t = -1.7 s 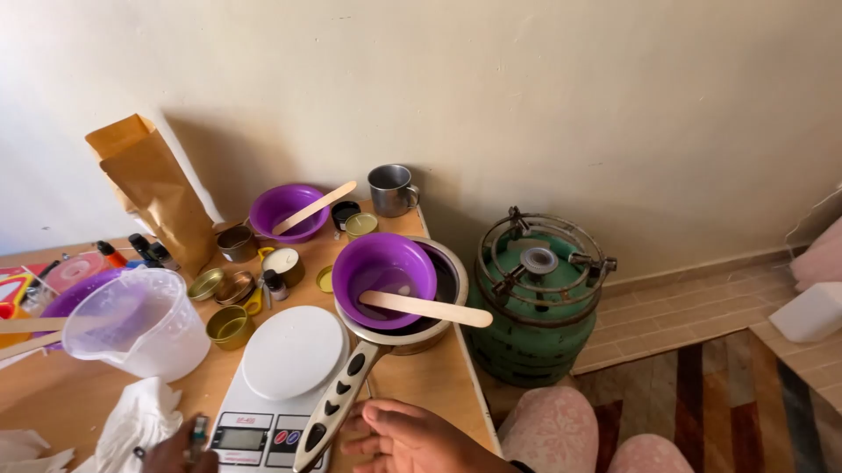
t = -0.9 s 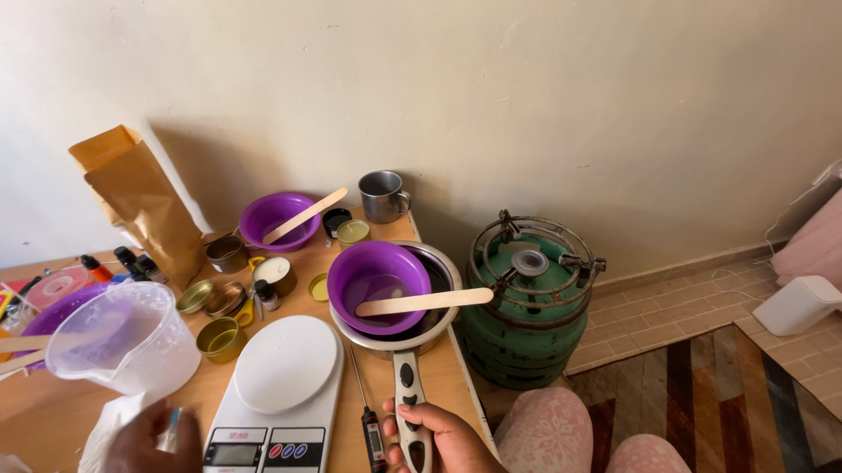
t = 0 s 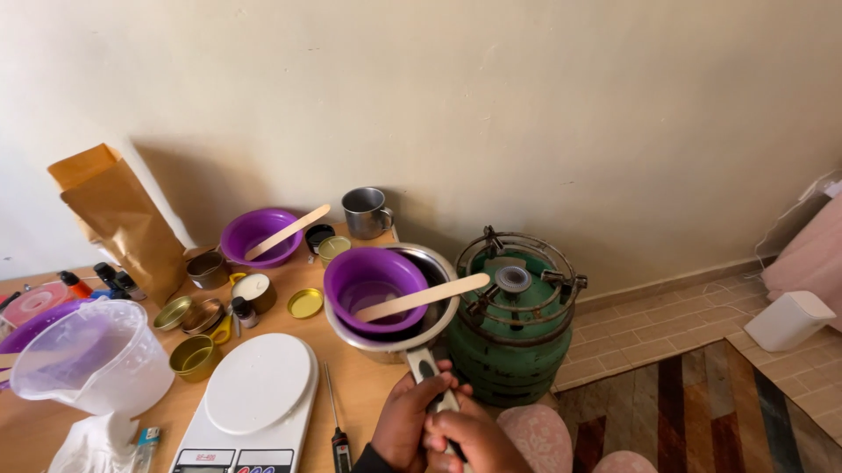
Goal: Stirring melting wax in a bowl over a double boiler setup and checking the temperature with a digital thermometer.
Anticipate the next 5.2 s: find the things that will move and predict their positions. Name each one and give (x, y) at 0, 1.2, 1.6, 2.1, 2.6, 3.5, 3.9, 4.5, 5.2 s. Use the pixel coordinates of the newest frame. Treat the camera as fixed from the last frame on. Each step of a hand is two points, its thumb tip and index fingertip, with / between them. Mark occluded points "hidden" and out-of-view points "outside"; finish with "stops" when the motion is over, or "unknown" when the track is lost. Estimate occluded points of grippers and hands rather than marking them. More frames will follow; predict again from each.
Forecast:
steel saucepan with white and black handle: (405, 338) (527, 255) (528, 263) (525, 258) (522, 259) (525, 253) stops
purple plastic bowl: (376, 289) (506, 221) (507, 231) (506, 227) (505, 225) (507, 226) (506, 225) (509, 232) (515, 237)
wooden stirring stick: (422, 297) (542, 231) (540, 242) (538, 241) (535, 239) (535, 240) (537, 238) (542, 249) (566, 236)
left hand: (449, 376)/(448, 366) (561, 279)/(563, 282) (563, 287)/(564, 291) (561, 287)/(565, 289) (552, 280)/(539, 301) (480, 241)/(472, 237) (485, 225)/(466, 223) (477, 235)/(474, 233) (480, 235)/(480, 231)
right hand: (430, 419)/(443, 439) (553, 314)/(554, 303) (557, 320)/(560, 309) (552, 316)/(558, 330) (558, 308)/(555, 318) (597, 309)/(571, 313) (593, 274)/(586, 268) (578, 241)/(579, 248) (587, 232)/(586, 225)

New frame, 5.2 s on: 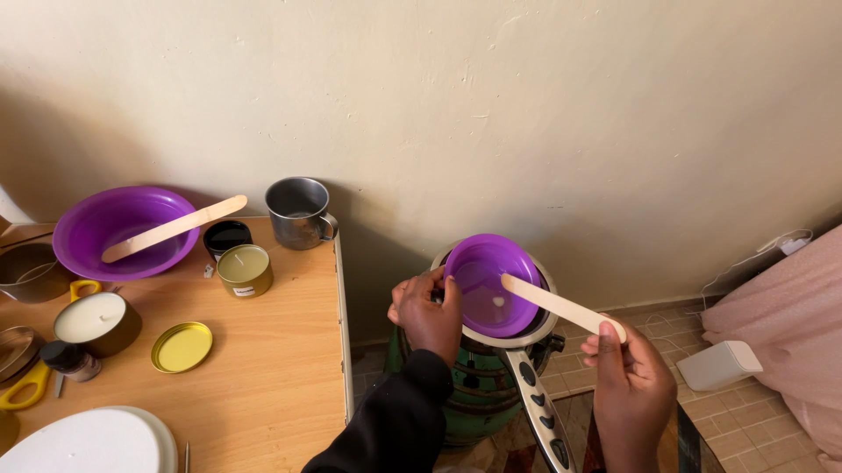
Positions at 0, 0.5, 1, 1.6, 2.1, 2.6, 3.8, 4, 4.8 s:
wooden stirring stick: (562, 307) (561, 317) (545, 327) (549, 306) (558, 321) (526, 320) (536, 326) (525, 309) (553, 324)
right hand: (604, 332)/(602, 316) (614, 334)/(600, 330) (599, 337)/(590, 337) (600, 338)/(594, 322) (599, 344)/(597, 328) (568, 344)/(570, 316) (563, 341)/(559, 335) (550, 333)/(548, 319) (582, 337)/(576, 332)

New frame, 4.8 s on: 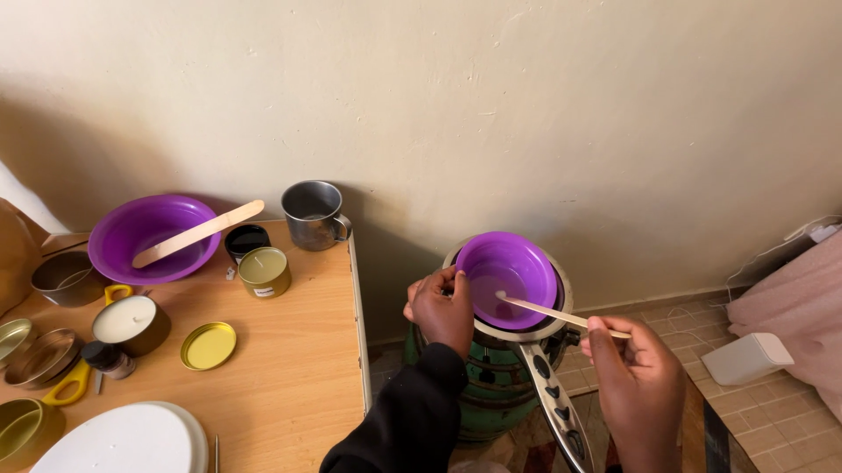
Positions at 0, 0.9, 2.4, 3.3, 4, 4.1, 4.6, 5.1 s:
wooden stirring stick: (564, 315) (553, 305) (541, 293) (543, 298) (535, 297) (547, 295) (533, 295) (531, 296)
right hand: (594, 328)/(588, 323) (577, 317)/(575, 310) (561, 317)/(563, 303) (567, 313)/(566, 308) (558, 318)/(555, 309) (572, 312)/(569, 306) (556, 316)/(552, 309) (553, 320)/(551, 310)

